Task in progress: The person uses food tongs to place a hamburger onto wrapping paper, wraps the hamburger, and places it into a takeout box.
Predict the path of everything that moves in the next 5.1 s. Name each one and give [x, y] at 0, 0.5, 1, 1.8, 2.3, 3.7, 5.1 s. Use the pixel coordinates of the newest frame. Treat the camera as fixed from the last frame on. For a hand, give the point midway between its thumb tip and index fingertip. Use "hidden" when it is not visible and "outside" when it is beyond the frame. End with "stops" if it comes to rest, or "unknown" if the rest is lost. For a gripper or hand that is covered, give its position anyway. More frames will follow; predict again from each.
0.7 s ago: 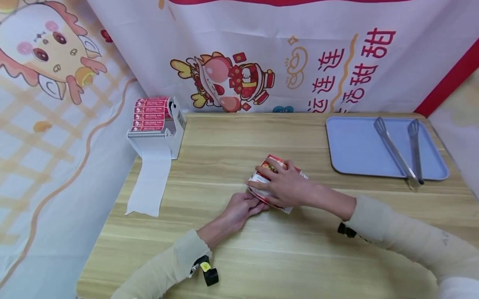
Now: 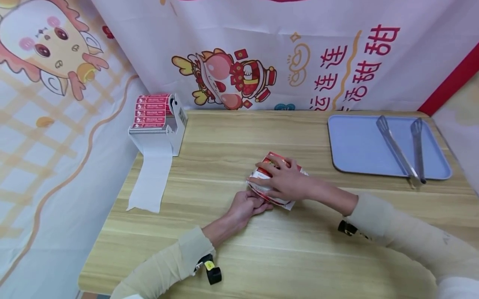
red and white takeout box: [278, 179] [275, 181] [276, 182] [276, 180] [274, 175] [275, 174] [206, 141]
left hand: [262, 196] [262, 197] [262, 196] [265, 195] [258, 203] [271, 184] [198, 143]
right hand: [253, 186] [253, 182] [253, 183] [253, 182] [260, 179] [272, 182] [207, 142]

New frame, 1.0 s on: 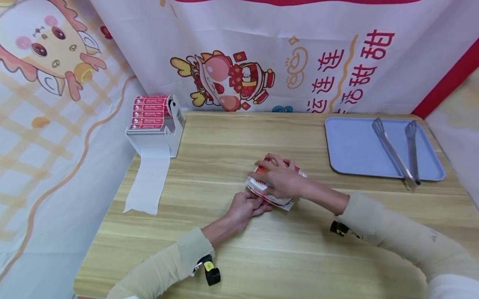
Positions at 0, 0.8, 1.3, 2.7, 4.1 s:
red and white takeout box: [275, 183] [275, 181] [273, 177] [274, 175] [205, 142]
left hand: [261, 198] [264, 196] [257, 204] [269, 185] [197, 145]
right hand: [252, 184] [252, 184] [259, 180] [270, 183] [206, 143]

